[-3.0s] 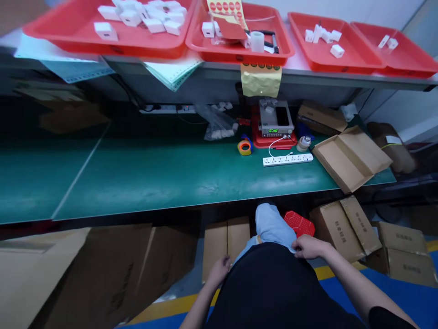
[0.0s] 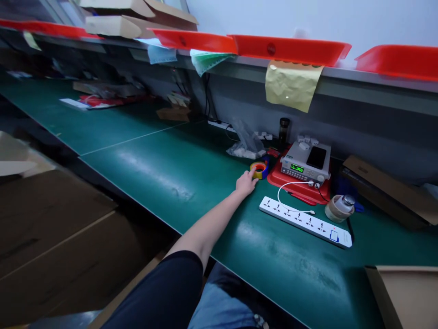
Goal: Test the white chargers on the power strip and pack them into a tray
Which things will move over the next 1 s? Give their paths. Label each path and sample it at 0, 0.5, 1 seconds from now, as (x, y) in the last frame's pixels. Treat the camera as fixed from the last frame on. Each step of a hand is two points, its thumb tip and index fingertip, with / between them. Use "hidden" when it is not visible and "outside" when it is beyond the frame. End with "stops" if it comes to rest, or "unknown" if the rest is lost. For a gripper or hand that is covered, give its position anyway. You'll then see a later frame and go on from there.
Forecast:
yellow tape roll with orange core: (258, 170) (239, 173) (239, 173)
empty cardboard tray box with lid: (407, 298) (298, 265) (104, 207)
left hand: (257, 179)/(254, 168) (191, 312)/(227, 237) outside/(42, 307)

